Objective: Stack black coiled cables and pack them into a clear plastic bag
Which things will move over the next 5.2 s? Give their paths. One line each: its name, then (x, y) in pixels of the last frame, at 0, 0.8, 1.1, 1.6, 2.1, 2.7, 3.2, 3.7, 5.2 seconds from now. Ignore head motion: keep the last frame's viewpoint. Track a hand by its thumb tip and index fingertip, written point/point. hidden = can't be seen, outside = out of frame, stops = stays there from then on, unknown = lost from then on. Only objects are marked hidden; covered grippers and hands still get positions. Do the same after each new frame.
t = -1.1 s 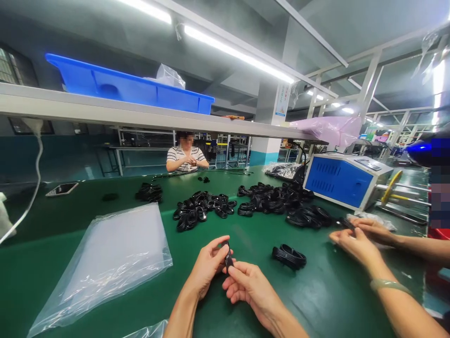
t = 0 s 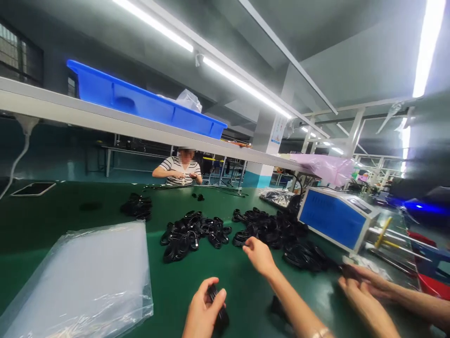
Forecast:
black coiled cable: (218, 305) (210, 302) (220, 321) (228, 333) (220, 319) (219, 323) (217, 322) (216, 330) outside
black coiled cable: (241, 239) (234, 283) (241, 304) (252, 300) (237, 307) (236, 309) (227, 318) (225, 327) outside
black coiled cable: hidden (246, 295) (255, 324) outside outside outside outside outside (244, 337)
left hand: (227, 289)/(221, 282) (214, 276)/(213, 276) (224, 294)/(227, 289) (233, 300)/(236, 296) (224, 290)/(224, 286) (231, 299)/(226, 288) (222, 291)/(227, 285) (227, 297)/(233, 294) (237, 307)/(242, 304)
right hand: (245, 249)/(244, 247) (235, 287)/(231, 274) (244, 300)/(239, 294) (241, 298)/(250, 285) (242, 300)/(245, 302) (241, 307)/(238, 322) (233, 319)/(232, 337) (230, 327)/(233, 337) (240, 314)/(237, 309)

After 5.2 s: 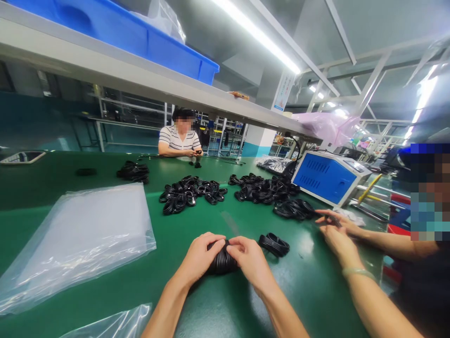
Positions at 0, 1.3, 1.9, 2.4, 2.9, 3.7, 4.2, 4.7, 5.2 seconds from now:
black coiled cable: (213, 263) (215, 263) (215, 258) (212, 250) (215, 258) stops
black coiled cable: (221, 261) (221, 260) (221, 257) (218, 248) (222, 257) stops
black coiled cable: (230, 260) (227, 258) (228, 256) (223, 245) (229, 255) (227, 253) (231, 253) (231, 254) (230, 256)
black coiled cable: hidden hidden hidden (242, 195) (234, 221) (234, 248) (237, 251) stops
left hand: (224, 241)/(229, 240) (225, 239)/(230, 239) (229, 242)/(229, 237) (227, 247)/(230, 239) (229, 242)/(230, 237) (229, 242)/(230, 235) (236, 246)/(234, 236) (235, 245)/(234, 237) (233, 239)/(232, 235)
right hand: (227, 246)/(225, 244) (225, 259)/(223, 244) (249, 200)/(249, 201) (243, 187)/(246, 186) (241, 218)/(241, 215) (237, 250)/(239, 256) (238, 251)/(240, 262) (237, 258)/(241, 264) (235, 257)/(238, 264)

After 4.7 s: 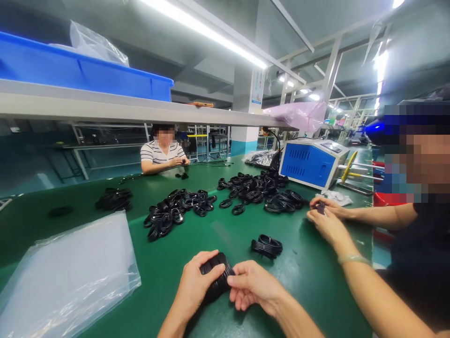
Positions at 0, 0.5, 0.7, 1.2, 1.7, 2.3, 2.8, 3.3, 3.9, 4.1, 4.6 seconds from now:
black coiled cable: (207, 280) (207, 282) (207, 280) (205, 276) (206, 276) (207, 278) (206, 275) (206, 277) (206, 276) (205, 275) (199, 287)
black coiled cable: (238, 209) (238, 209) (238, 209) (238, 209) (238, 209) (238, 209) (230, 211) (235, 264) (234, 264) (232, 263) (237, 258)
left hand: (223, 265)/(222, 254) (219, 260)/(221, 253) (219, 258)/(221, 256) (228, 295)/(221, 254) (230, 291)/(224, 255) (226, 289)/(223, 257) (226, 287)/(223, 256) (224, 290)/(222, 257) (225, 290)/(223, 257) (225, 282)/(223, 256) (198, 248)/(206, 247)
right hand: (226, 280)/(232, 284) (223, 280)/(229, 285) (225, 282)/(230, 286) (224, 282)/(230, 290) (224, 286)/(229, 292) (234, 233)/(239, 239) (224, 207)/(228, 205) (234, 263)/(233, 250) (236, 264)/(240, 263) (235, 264)/(238, 264) (237, 258)/(240, 255)

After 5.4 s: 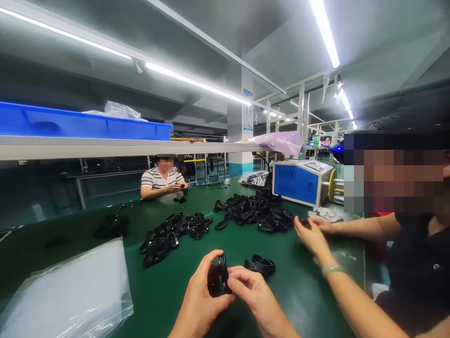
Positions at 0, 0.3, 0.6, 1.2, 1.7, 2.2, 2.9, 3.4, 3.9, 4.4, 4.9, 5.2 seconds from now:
black coiled cable: (219, 276) (220, 271) (214, 276) (217, 273) (217, 271) (220, 270) (221, 269) stops
left hand: (229, 294)/(224, 253) (233, 287)/(221, 253) (215, 272)/(215, 253) (222, 265)/(219, 282) (224, 269)/(218, 288) (222, 268)/(217, 291) (225, 268)/(219, 286) (228, 271)/(217, 288) (228, 270)/(223, 288) (228, 269)/(220, 288) (230, 269)/(225, 287) (228, 269)/(224, 285)
right hand: (228, 280)/(224, 287) (230, 273)/(224, 280) (226, 280)/(224, 292) (226, 278)/(221, 291) (225, 279)/(221, 292) (228, 275)/(223, 289) (230, 272)/(224, 283) (227, 274)/(226, 287) (231, 271)/(229, 283) (229, 271)/(225, 282) (231, 270)/(223, 270) (232, 268)/(223, 268)

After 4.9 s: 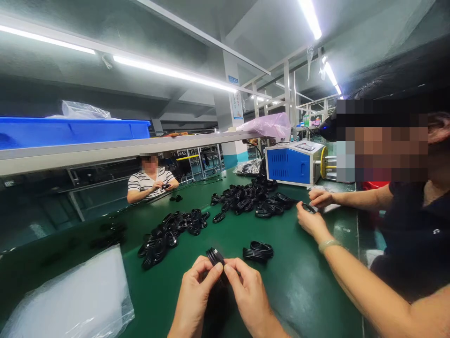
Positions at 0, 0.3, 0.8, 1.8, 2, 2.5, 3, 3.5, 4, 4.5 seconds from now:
black coiled cable: (217, 262) (215, 262) (210, 269) (212, 271) (211, 274) (210, 280) (209, 282) (206, 282) (207, 269) (204, 275)
left hand: (222, 263)/(219, 281) (221, 264)/(218, 280) (218, 264)/(217, 285) (220, 274)/(219, 281) (219, 279)/(215, 290) (217, 288)/(216, 300) (216, 286)/(219, 292) (214, 287)/(215, 296) (211, 269)/(217, 265) (211, 270)/(206, 289)
right hand: (225, 264)/(218, 264) (225, 262)/(217, 262) (220, 269)/(217, 281) (220, 276)/(220, 287) (221, 281)/(224, 293) (217, 287)/(223, 300) (220, 293)/(222, 303) (213, 297)/(218, 300) (219, 278)/(219, 284) (215, 283)/(217, 295)

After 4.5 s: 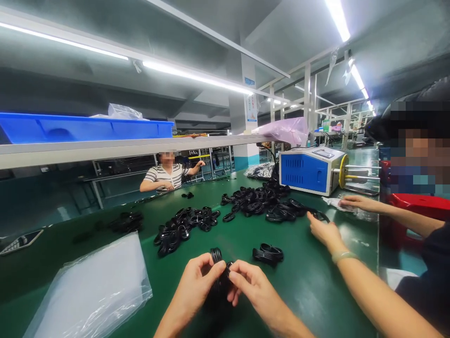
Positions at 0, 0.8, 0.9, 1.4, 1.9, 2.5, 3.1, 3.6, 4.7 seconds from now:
left hand: (227, 260)/(221, 276) (236, 287)/(220, 238) (234, 279)/(223, 241) (236, 289)/(220, 239) (236, 279)/(216, 238) (221, 261)/(219, 256) (220, 263)/(218, 248) (220, 254)/(219, 250) (233, 278)/(222, 240)
right hand: (229, 272)/(230, 283) (234, 267)/(231, 279) (234, 265)/(232, 278) (234, 267)/(232, 280) (236, 261)/(233, 273) (224, 276)/(223, 286) (224, 277)/(225, 288) (229, 268)/(227, 278) (232, 266)/(228, 277)

